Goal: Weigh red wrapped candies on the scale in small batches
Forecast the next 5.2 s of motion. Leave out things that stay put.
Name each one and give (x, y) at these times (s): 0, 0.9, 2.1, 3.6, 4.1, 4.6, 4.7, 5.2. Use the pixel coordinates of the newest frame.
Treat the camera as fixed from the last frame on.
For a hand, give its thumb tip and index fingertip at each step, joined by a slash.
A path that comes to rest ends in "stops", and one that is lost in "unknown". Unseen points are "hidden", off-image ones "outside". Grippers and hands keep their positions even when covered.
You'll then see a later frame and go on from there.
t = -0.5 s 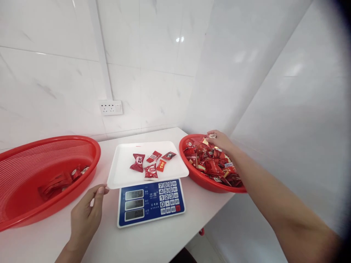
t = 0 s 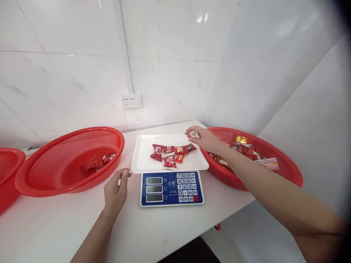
red plastic basket with sticker: hidden hidden hidden (33, 175) (33, 175) (46, 171) (61, 167) (86, 162)
red and black candy: (189, 148) (189, 148) (189, 148) (178, 159) (183, 159) stops
red candy with gold label: (179, 149) (179, 149) (191, 148) (176, 148) stops
small red and white candy: (194, 134) (216, 146) hidden hidden hidden hidden hidden hidden
dark red rectangular candy: hidden hidden hidden hidden (235, 159) (225, 184) (226, 183) (219, 183)
left hand: (126, 172)/(129, 171) (127, 173)/(130, 171) (127, 174)/(130, 171) (127, 173)/(130, 171) (104, 166)/(102, 160) (94, 172)/(85, 167) (106, 172)/(99, 166) (177, 167)/(173, 149)
right hand: (190, 139)/(186, 133) (213, 147)/(209, 138) (192, 151)/(187, 149) (175, 161)/(169, 156) (227, 157)/(226, 152) (218, 181)/(219, 173) (217, 181)/(218, 173) (212, 182)/(212, 174)

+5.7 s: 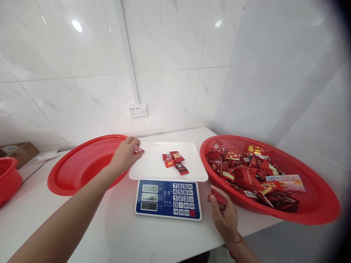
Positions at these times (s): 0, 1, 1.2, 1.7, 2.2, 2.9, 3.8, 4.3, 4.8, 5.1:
dark red candy with round white emblem: (137, 150) (108, 174) stops
slim red candy with white label: (167, 156) (176, 155) (172, 153) hidden hidden hidden hidden hidden hidden hidden
small bright red candy with yellow print: (169, 164) (169, 164) (169, 164) (169, 164) (166, 166) (142, 156) hidden hidden hidden hidden
red and black candy: (182, 168) (181, 162) (174, 156) hidden hidden hidden hidden hidden hidden hidden
red candy with gold label: (177, 156) (184, 156) (177, 152) hidden hidden hidden hidden hidden hidden hidden
dark red rectangular candy: (219, 198) (216, 196) (216, 195) (215, 196) (216, 196) (216, 196) (167, 166) stops
red candy packet with flower pattern: hidden hidden hidden hidden hidden hidden hidden hidden (212, 141) (177, 154)
left hand: (142, 151)/(140, 148) (183, 165)/(185, 158) (173, 157)/(178, 152) (135, 153)/(130, 147) (166, 169)/(169, 165) (142, 157)/(144, 155) (120, 183)/(123, 173) unknown
right hand: (212, 196)/(211, 188) (210, 194)/(209, 186) (209, 194)/(208, 186) (208, 194)/(207, 186) (209, 194)/(208, 185) (210, 195)/(210, 186) (228, 159)/(226, 156) unknown

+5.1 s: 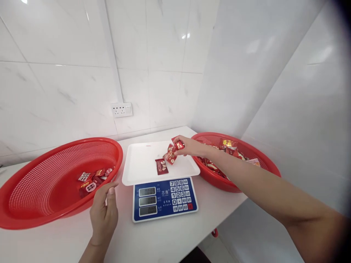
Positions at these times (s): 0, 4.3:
right hand: (175, 154)/(174, 144) (222, 161)/(228, 161)

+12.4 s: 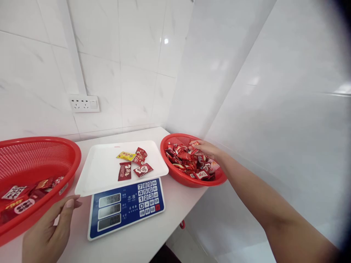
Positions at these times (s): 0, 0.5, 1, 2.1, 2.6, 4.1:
red candy packet with yellow lettering: hidden hidden (188, 148) (136, 205) (106, 166) (106, 166)
right hand: (191, 146)/(189, 146) (188, 163)/(181, 154) (189, 142)/(185, 143) (160, 204)/(154, 205) (182, 200)/(177, 203) (135, 161)/(131, 158)

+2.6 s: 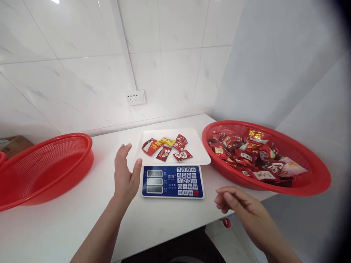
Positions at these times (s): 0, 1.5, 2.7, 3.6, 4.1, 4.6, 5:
red candy packet with flower pattern: (180, 142) (177, 143) (172, 168) (181, 196) (180, 190) (181, 200) (183, 200)
left hand: (138, 159)/(130, 144) (118, 170)/(119, 162) (142, 180)/(145, 174) (168, 188)/(166, 205) (172, 188)/(175, 208) (170, 187)/(162, 204) (168, 185)/(163, 204)
right hand: (224, 192)/(218, 194) (174, 146)/(171, 142) (179, 159)/(176, 150) (186, 185)/(187, 198) (187, 187)/(186, 199) (185, 192)/(187, 203) (186, 184)/(193, 201)

